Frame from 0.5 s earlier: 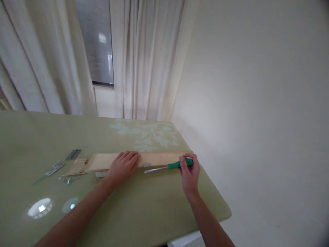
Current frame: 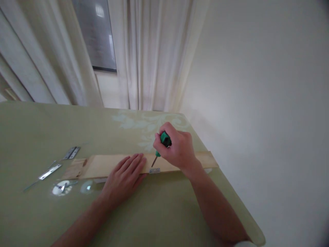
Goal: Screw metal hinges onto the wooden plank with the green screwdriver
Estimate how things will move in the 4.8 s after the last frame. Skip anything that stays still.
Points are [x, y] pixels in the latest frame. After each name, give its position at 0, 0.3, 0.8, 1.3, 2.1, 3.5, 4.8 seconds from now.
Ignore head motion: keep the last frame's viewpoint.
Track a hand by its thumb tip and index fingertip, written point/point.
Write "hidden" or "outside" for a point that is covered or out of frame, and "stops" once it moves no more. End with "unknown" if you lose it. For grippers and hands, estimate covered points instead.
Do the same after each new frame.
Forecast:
green-handled screwdriver: [160, 148] [161, 148] [157, 148] [158, 150] [155, 151] [155, 157] [157, 156]
right hand: [157, 135]/[160, 137] [157, 136]/[160, 138] [150, 145]/[152, 144] [148, 140]/[156, 139] [148, 150]/[146, 142] [153, 153]/[154, 150] [155, 153]/[149, 144]

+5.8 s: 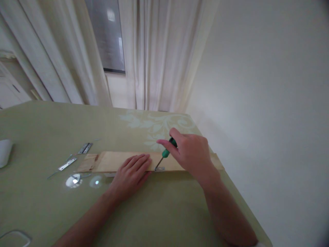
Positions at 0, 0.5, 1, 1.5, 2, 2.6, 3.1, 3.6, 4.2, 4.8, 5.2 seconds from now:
green-handled screwdriver: [167, 152] [167, 154] [163, 156] [161, 155] [166, 153] [166, 154] [170, 151] [161, 149] [160, 147] [163, 147] [160, 144]
left hand: [149, 170]/[152, 161] [149, 170]/[153, 161] [149, 171]/[152, 161] [149, 170]/[152, 161] [149, 171]/[152, 161] [149, 171]/[152, 161] [149, 170]/[153, 161] [150, 171]/[153, 161] [150, 172]/[153, 163] [161, 161]/[164, 163] [162, 164]/[159, 162]
right hand: [162, 140]/[170, 139] [165, 141]/[169, 137] [161, 147]/[163, 146] [161, 148]/[162, 146] [163, 145]/[167, 145] [165, 144]/[169, 142] [169, 141]/[172, 140] [158, 146]/[156, 128] [161, 147]/[154, 133] [160, 148]/[151, 132] [156, 151]/[156, 134]

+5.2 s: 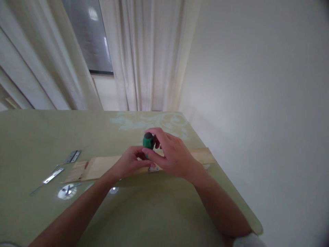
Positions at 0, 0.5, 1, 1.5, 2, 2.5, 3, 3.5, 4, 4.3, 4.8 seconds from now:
green-handled screwdriver: [149, 145] [153, 147] [154, 149] [152, 146] [153, 149] [152, 147] [152, 146] [155, 145] [161, 143] stops
left hand: [154, 164]/[152, 162] [154, 164]/[154, 164] [154, 164]/[154, 165] [153, 162]/[154, 164] [152, 162]/[153, 166] [152, 162]/[152, 165] [151, 162]/[153, 164] [152, 165]/[153, 161] [148, 168]/[152, 173] [149, 169]/[148, 172] [149, 168]/[148, 169]
right hand: [145, 151]/[144, 134] [144, 149]/[144, 134] [143, 150]/[145, 128] [144, 149]/[144, 128] [143, 150]/[145, 128] [143, 150]/[144, 129] [144, 150]/[144, 129] [146, 145]/[147, 127] [152, 140]/[154, 123] [151, 145]/[150, 127] [151, 145]/[149, 129]

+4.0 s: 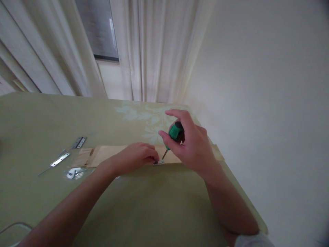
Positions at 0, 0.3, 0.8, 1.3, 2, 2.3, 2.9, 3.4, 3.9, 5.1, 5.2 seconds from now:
green-handled screwdriver: [172, 137] [170, 138] [169, 138] [172, 148] [171, 144] [172, 144] [169, 147] [170, 147] [170, 146] [169, 142] [171, 143]
left hand: [154, 160]/[158, 166] [155, 161]/[153, 163] [155, 160]/[153, 161] [158, 159]/[151, 162] [159, 158]/[151, 162] [158, 158]/[152, 161] [93, 133]/[83, 140] [151, 141]/[156, 138] [171, 157]/[173, 163] stops
right hand: [163, 133]/[167, 114] [160, 137]/[161, 118] [160, 138]/[159, 121] [168, 133]/[168, 129] [160, 139]/[165, 132] [160, 140]/[164, 133] [160, 138]/[166, 132] [167, 135]/[171, 135] [161, 135]/[170, 136] [166, 140]/[163, 126] [164, 140]/[166, 129]

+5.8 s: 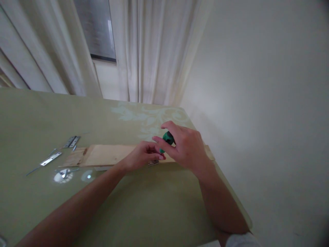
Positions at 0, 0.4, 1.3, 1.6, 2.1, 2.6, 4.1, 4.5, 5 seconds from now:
green-handled screwdriver: [166, 142] [167, 140] [164, 136] [160, 137] [165, 139] [166, 137] [164, 136] stops
left hand: [165, 158]/[163, 158] [164, 155]/[163, 156] [162, 152]/[159, 158] [163, 154]/[159, 155] [164, 155]/[161, 156] [164, 155]/[162, 157] [162, 153]/[162, 155] [162, 152]/[163, 154] [154, 165]/[154, 160]

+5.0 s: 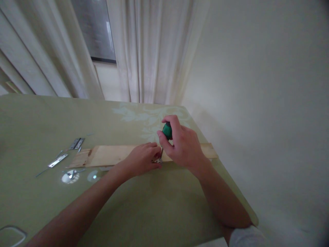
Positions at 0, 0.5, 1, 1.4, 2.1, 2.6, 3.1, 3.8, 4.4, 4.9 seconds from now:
green-handled screwdriver: [167, 134] [166, 140] [166, 136] [167, 138] [167, 138] [167, 137] [178, 134] [194, 137] [206, 200] [177, 186]
left hand: [158, 164]/[157, 159] [159, 159]/[160, 160] [163, 157]/[164, 160] [165, 157]/[165, 159] [165, 153]/[165, 153] [163, 151]/[165, 153] [161, 158]/[165, 162] [164, 157]/[159, 158] [164, 153]/[160, 155] [161, 157]/[160, 156]
right hand: [161, 132]/[163, 123] [161, 141]/[162, 135] [158, 136]/[160, 127] [158, 134]/[165, 128] [156, 135]/[165, 129] [156, 134]/[166, 131] [170, 126]/[178, 126] [185, 127]/[196, 128] [225, 201]/[219, 196] [191, 177]/[189, 176]

